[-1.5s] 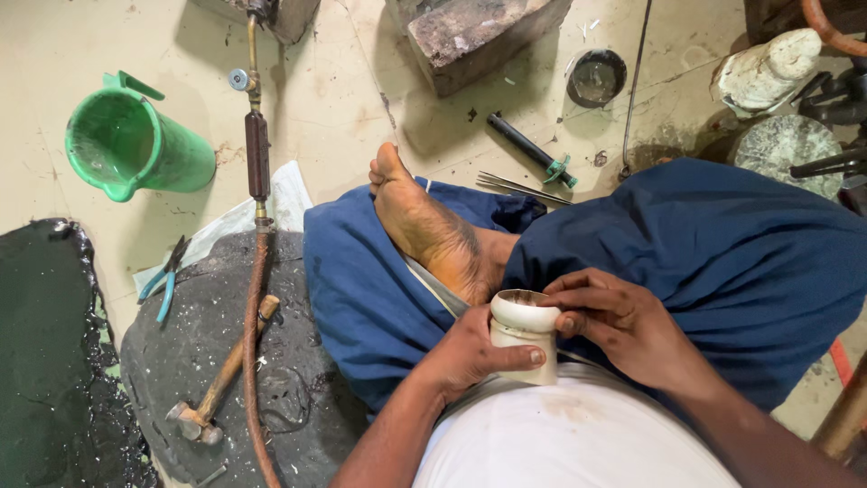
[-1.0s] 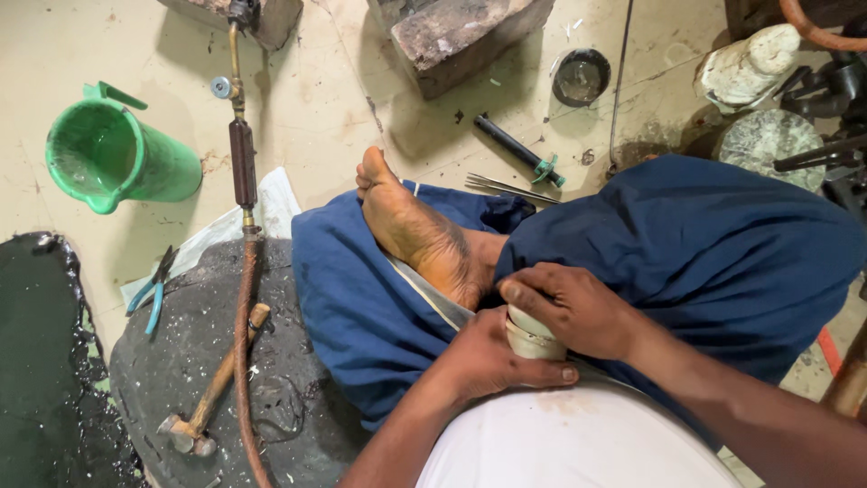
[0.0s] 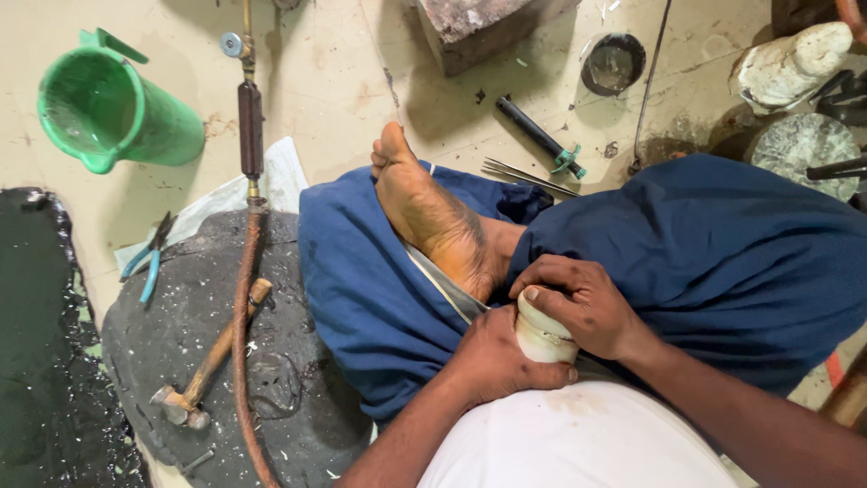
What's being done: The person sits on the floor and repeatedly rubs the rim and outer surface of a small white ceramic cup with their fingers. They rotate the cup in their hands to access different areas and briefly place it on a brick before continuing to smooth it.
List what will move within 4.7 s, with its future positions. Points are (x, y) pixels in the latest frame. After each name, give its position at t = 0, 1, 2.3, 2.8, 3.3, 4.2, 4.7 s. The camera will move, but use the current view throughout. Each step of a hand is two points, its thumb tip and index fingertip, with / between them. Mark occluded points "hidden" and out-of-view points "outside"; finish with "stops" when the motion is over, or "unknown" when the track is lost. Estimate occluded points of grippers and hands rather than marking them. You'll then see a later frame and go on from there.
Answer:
small white cup: (545, 331) (541, 337) (539, 335) (530, 325) (532, 371) (557, 396) (560, 409)
left hand: (571, 378)/(546, 339) (570, 380)/(534, 332) (567, 378)/(531, 320) (560, 377)/(532, 294) (555, 435)/(539, 321) (584, 437)/(564, 339) (577, 444)/(567, 343)
right hand: (532, 294)/(521, 294) (535, 298)/(522, 298) (524, 300)/(504, 288) (568, 320)/(547, 280) (575, 358)/(564, 337) (580, 357)/(579, 331) (584, 368)/(585, 344)

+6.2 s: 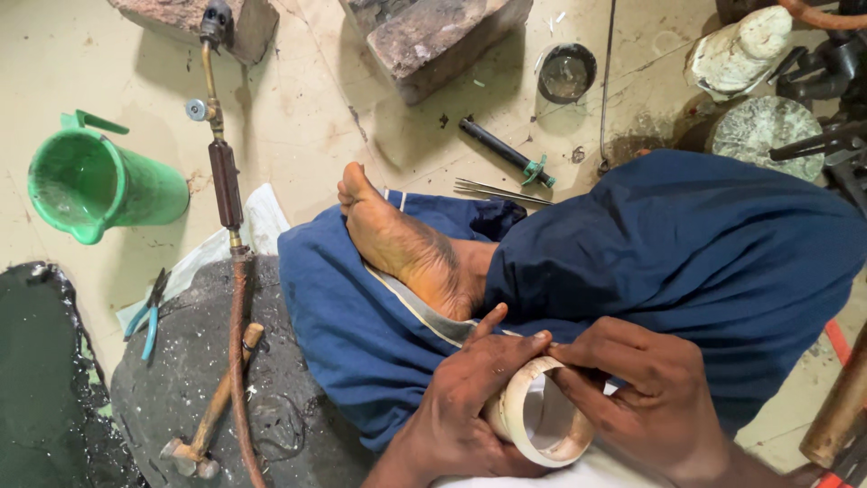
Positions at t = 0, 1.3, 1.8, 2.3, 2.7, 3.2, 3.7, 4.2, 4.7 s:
small white cup: (539, 409) (500, 355) (513, 377) (501, 373) (494, 357) (523, 374) (539, 343) (539, 370) (536, 372)
left hand: (552, 456)/(543, 335) (520, 417)/(507, 330) (539, 442)/(504, 320) (463, 390)/(518, 325) (467, 399)/(503, 309) (543, 442)/(520, 328) (544, 438)/(483, 295) (532, 427)/(513, 319) (520, 413)/(481, 340)
right hand: (560, 369)/(559, 349) (564, 372)/(549, 337) (584, 404)/(562, 340) (563, 386)/(550, 337) (547, 400)/(547, 301) (537, 421)/(533, 304) (535, 396)/(549, 305) (536, 427)/(522, 307) (529, 424)/(519, 331)

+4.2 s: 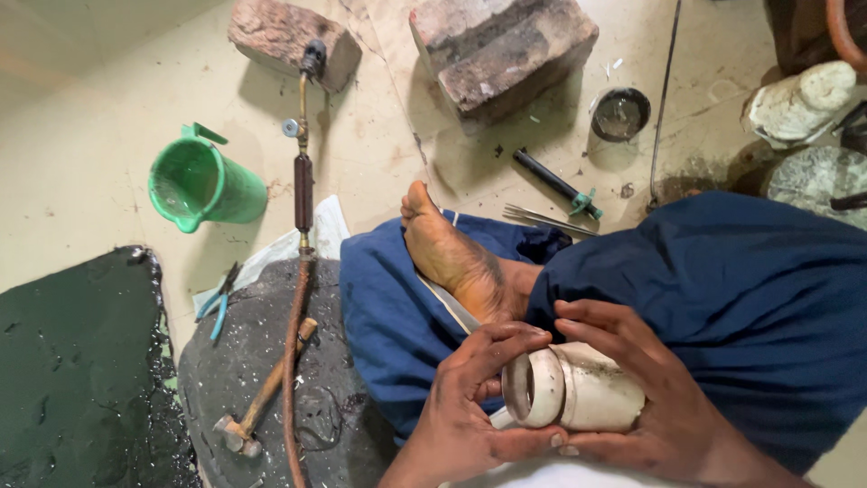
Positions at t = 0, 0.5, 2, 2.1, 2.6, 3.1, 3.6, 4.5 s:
small white cup: (573, 388) (569, 390) (574, 396) (576, 394) (575, 345) (569, 335) (559, 349) (558, 385)
left hand: (562, 441)/(551, 336) (551, 425)/(518, 354) (564, 460)/(532, 320) (557, 470)/(530, 328) (566, 385)/(538, 298) (569, 362)/(541, 296) (571, 393)/(554, 308) (548, 441)/(538, 344)
right hand: (565, 445)/(560, 325) (559, 442)/(555, 350) (559, 452)/(568, 356) (565, 448)/(568, 354) (629, 340)/(566, 318) (623, 326)/(578, 321) (599, 361)/(573, 317) (611, 444)/(590, 339)

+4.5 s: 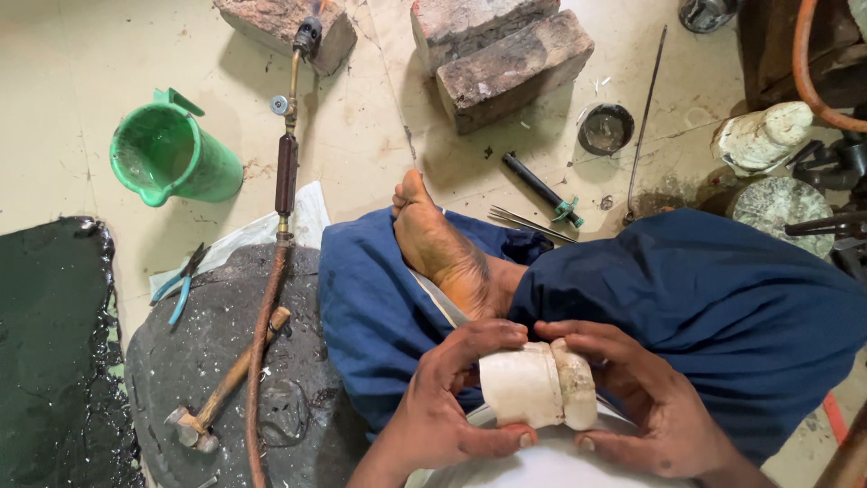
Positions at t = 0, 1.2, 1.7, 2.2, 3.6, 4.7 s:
small white cup: (538, 385) (540, 406) (520, 391) (515, 383) (512, 380) (519, 369)
left hand: (527, 440)/(520, 344) (521, 473)/(538, 392) (519, 424)/(509, 327) (528, 414)/(517, 351) (526, 410)/(515, 348) (523, 429)/(518, 326)
right hand: (585, 444)/(569, 342) (563, 458)/(555, 369) (549, 441)/(533, 345) (540, 426)/(522, 349) (537, 421)/(517, 350) (552, 389)/(529, 320)

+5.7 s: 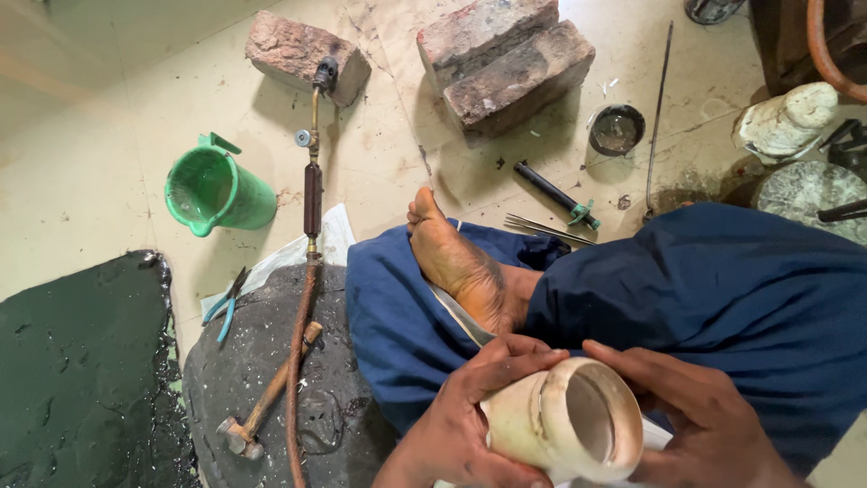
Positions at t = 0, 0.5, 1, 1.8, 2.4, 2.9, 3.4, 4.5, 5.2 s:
small white cup: (561, 422) (559, 408) (550, 394) (559, 401) (565, 406) (561, 409) (561, 411) (581, 434) (575, 438)
left hand: outside/(563, 362) (534, 459)/(560, 365) (506, 414)/(564, 360) (567, 449)/(568, 367) (586, 461)/(576, 360) (578, 456)/(571, 365) (571, 453)/(575, 371) outside/(556, 376) outside/(552, 358)
right hand: (604, 455)/(594, 346) (600, 466)/(606, 354) (608, 425)/(604, 339) (597, 469)/(599, 345) (603, 457)/(611, 344) (599, 466)/(606, 357) (596, 472)/(607, 362) (703, 459)/(652, 394) (653, 468)/(626, 396)

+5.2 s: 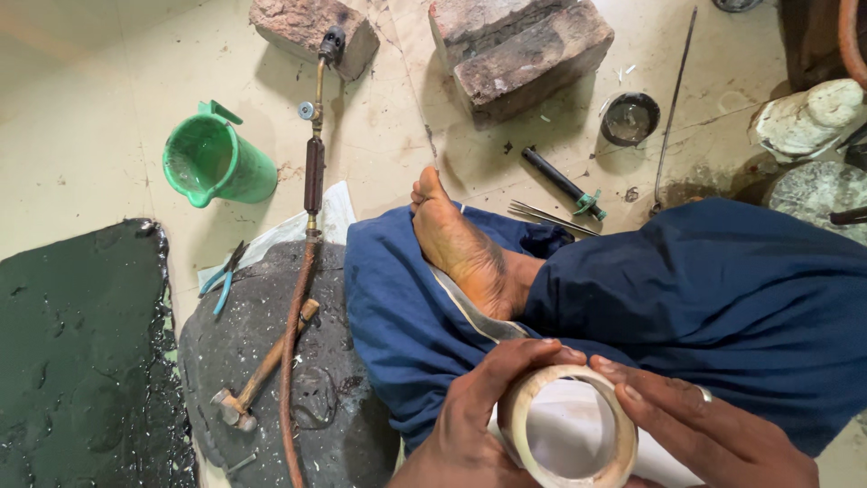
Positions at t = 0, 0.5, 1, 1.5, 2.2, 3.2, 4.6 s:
small white cup: (566, 427) (566, 402) (561, 367) (589, 371) (565, 388) (541, 350) (548, 122)
left hand: outside/(549, 348) (572, 482)/(558, 331) (592, 433)/(499, 283) (569, 457)/(473, 292) (561, 467)/(541, 351) (543, 443)/(499, 342) (583, 217)/(493, 152)
right hand: (641, 460)/(620, 389) (608, 460)/(616, 364) (613, 424)/(642, 295) (616, 426)/(620, 315) (633, 446)/(629, 343) (596, 353)/(590, 285) (557, 171)/(589, 41)

